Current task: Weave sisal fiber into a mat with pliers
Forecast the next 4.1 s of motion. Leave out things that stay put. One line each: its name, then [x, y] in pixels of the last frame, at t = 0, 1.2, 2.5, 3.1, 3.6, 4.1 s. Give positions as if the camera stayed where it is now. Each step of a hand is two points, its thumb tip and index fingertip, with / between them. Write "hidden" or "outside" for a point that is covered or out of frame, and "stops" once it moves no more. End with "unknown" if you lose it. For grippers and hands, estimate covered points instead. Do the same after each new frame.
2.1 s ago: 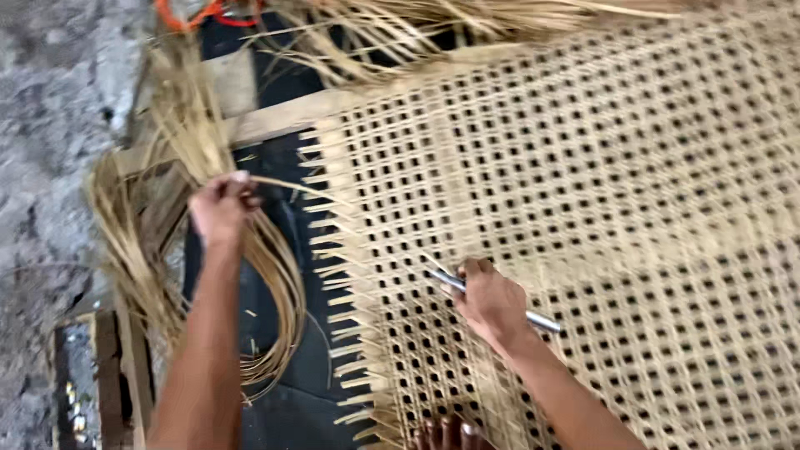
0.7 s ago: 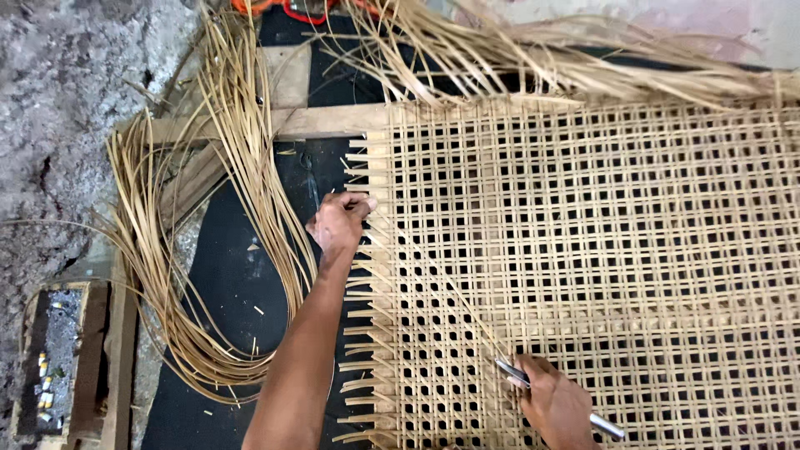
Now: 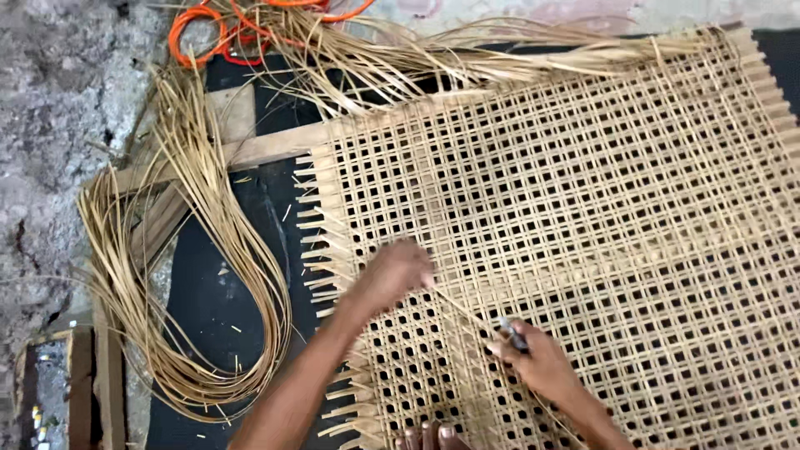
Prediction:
silver metal weaving tool: [514, 335] [456, 340] [461, 277] [509, 297] [498, 299] [501, 281]
long tan fiber strand: [468, 315] [234, 301] [228, 278] [217, 295] [220, 274] [237, 281]
left hand: [415, 261]/[423, 278] [422, 346]/[422, 352] [402, 273]/[401, 264] [405, 297]/[404, 299] [406, 293]/[404, 299] [424, 292]/[421, 283]
right hand: [501, 352]/[494, 344] [451, 348]/[440, 342] [429, 271]/[435, 270] [467, 298]/[469, 286] [460, 295]/[460, 293] [462, 286]/[458, 278]

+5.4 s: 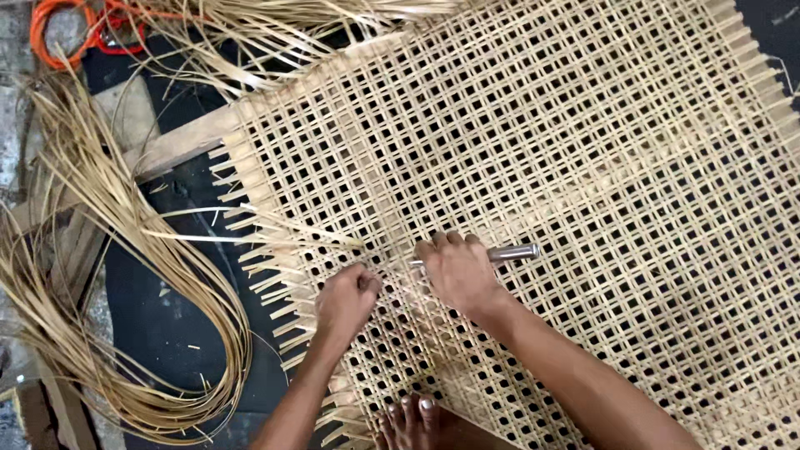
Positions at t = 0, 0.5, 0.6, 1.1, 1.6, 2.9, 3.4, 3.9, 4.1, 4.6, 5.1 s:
silver metal weaving tool: [478, 256] [471, 255] [472, 254] [472, 261] [514, 304] [504, 260] [497, 268] [471, 274] [476, 278] [468, 285] [547, 269]
long tan fiber strand: [194, 238] [198, 240] [199, 240] [201, 240] [249, 236] [218, 238] [223, 238] [227, 237] stops
left hand: [379, 289]/[376, 293] [380, 283]/[373, 294] [379, 282]/[374, 293] [398, 275]/[395, 280] [420, 277]/[431, 263] [425, 282]/[422, 295] [409, 285]/[407, 296] [421, 293]/[415, 289] [424, 281]/[414, 283] [414, 281]/[410, 278] [349, 268]/[340, 254]
right hand: [442, 264]/[436, 262] [431, 263]/[429, 260] [432, 261]/[430, 259] [429, 265]/[431, 256] [501, 307]/[508, 311] [457, 256]/[455, 260] [455, 268]/[456, 274] [432, 273]/[439, 265] [439, 277]/[449, 276] [438, 279]/[443, 272] [518, 270]/[522, 284]

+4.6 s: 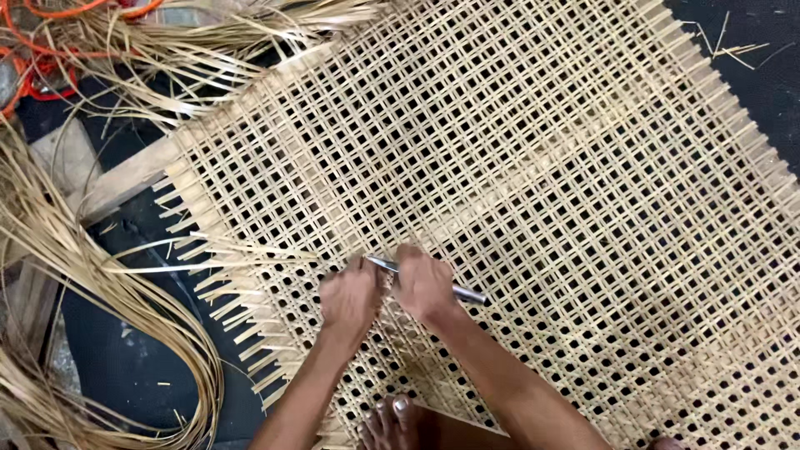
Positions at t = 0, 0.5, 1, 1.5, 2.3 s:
silver metal weaving tool: [426, 279] [495, 251] [441, 285] outside [454, 288]
long tan fiber strand: [185, 267] [177, 269] [203, 301] [543, 309] [477, 300]
left hand: [376, 282]/[372, 279] [307, 279]/[296, 267] [381, 387]/[367, 383] [285, 272]/[283, 272] [306, 268]/[311, 255]
right hand: [397, 277]/[402, 270] [467, 256]/[476, 270] [417, 285]/[417, 285] outside [408, 287]/[420, 282]

